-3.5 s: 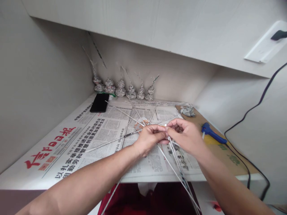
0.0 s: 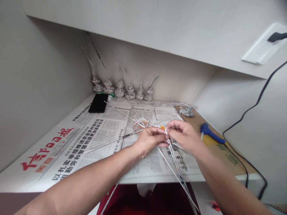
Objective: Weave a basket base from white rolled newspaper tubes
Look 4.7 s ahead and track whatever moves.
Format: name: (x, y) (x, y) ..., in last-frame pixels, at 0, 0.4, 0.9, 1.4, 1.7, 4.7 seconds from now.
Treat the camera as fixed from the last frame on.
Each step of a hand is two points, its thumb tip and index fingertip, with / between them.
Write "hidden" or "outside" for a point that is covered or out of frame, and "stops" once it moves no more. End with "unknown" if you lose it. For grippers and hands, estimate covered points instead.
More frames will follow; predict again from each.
long joined pair of newspaper weaving tubes: (178, 168) (178, 168) (175, 160) stops
left hand: (173, 136)/(169, 135) (171, 133)/(166, 132) (168, 130)/(164, 131) (168, 129)/(163, 130) (167, 129)/(163, 130) (160, 126)/(158, 126)
right hand: (167, 132)/(166, 130) (177, 116)/(176, 115) (184, 112)/(183, 113) (185, 113)/(186, 114) (186, 115)/(184, 115) unknown

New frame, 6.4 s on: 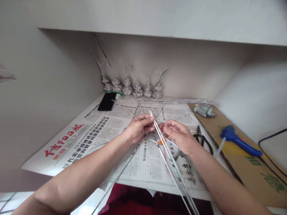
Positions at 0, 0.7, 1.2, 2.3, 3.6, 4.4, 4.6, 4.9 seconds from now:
long joined pair of newspaper weaving tubes: (174, 162) (180, 161) (181, 165) (182, 167) (187, 168) (187, 169) (187, 168) (189, 169)
left hand: (155, 118)/(154, 119) (163, 128)/(163, 127) (160, 129)/(163, 129) (158, 132)/(161, 131) (159, 132)/(162, 133) (162, 129)/(161, 130) (162, 127)/(162, 128) (160, 125)/(160, 125)
right hand: (164, 129)/(165, 130) (163, 129)/(164, 129) (162, 130)/(163, 132) (161, 132)/(162, 135) (161, 133)/(164, 137) (160, 134)/(163, 137) (164, 130)/(164, 130) (167, 128)/(166, 128)

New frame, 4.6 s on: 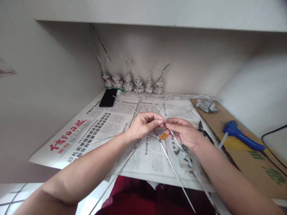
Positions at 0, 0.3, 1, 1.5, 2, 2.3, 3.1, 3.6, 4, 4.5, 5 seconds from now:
long joined pair of newspaper weaving tubes: (189, 161) (192, 162) (199, 173) (199, 175) (197, 181) (192, 180) (194, 178) (186, 179) (187, 178) (192, 177) (187, 179)
left hand: (164, 121)/(164, 123) (162, 120)/(163, 120) outside (161, 178)/(156, 170) (164, 146)/(153, 142) (160, 141)/(151, 140) (157, 142)/(154, 143) (156, 140)/(151, 141) (156, 140)/(152, 141) (156, 143)/(155, 144) (155, 140)/(153, 142)
right hand: (167, 125)/(166, 125) (169, 123)/(168, 123) (171, 127)/(171, 126) (170, 128)/(169, 127) (169, 139)/(165, 139) (164, 143)/(160, 138) (160, 144)/(160, 143) (159, 142)/(158, 142) stops

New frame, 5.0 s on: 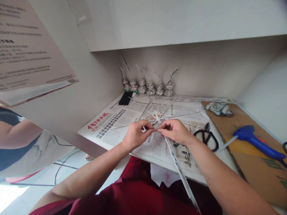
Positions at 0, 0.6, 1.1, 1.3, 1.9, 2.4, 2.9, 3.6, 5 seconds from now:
left hand: (154, 129)/(153, 130) (157, 130)/(155, 127) (158, 130)/(159, 128) (156, 129)/(158, 128) (131, 131)/(129, 139) (141, 119)/(140, 123) (151, 118)/(150, 119) (152, 120)/(149, 121) (151, 115)/(151, 122)
right hand: (158, 131)/(157, 132) (159, 130)/(159, 130) (159, 129)/(159, 130) (160, 130)/(157, 129) (160, 131)/(157, 129) (159, 136)/(162, 138) (158, 136)/(160, 141) (158, 137)/(160, 142) (156, 132)/(160, 133)

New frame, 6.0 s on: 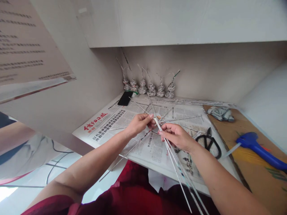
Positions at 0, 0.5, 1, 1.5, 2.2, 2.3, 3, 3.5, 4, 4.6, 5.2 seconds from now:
star-shaped frame of crossed newspaper tubes: (158, 122) (158, 123) (159, 125) (159, 126) (161, 125) (161, 125) (163, 123) (162, 121) (161, 124) (163, 125) (165, 133)
long joined pair of newspaper weaving tubes: (179, 165) (188, 164) (187, 163) (187, 163) (187, 161) (186, 160) (187, 154) (188, 152) (183, 158) (181, 162) (205, 82)
left hand: (156, 116)/(154, 123) (155, 123)/(155, 123) (158, 120)/(156, 121) (156, 127)/(154, 127) (161, 123)/(161, 124) (164, 124)/(163, 124) (164, 122)/(164, 122) (165, 119)/(164, 121) (166, 119)/(162, 120) (167, 121)/(165, 122) (170, 129)/(169, 130)
right hand: (159, 132)/(161, 134) (169, 122)/(172, 124) (168, 124)/(170, 125) (167, 125)/(168, 127) (167, 123)/(167, 126) (168, 123)/(168, 125) (170, 120)/(169, 124) (172, 121)/(171, 122) (163, 129)/(168, 131) (174, 160)/(181, 163) (213, 91)/(209, 92)

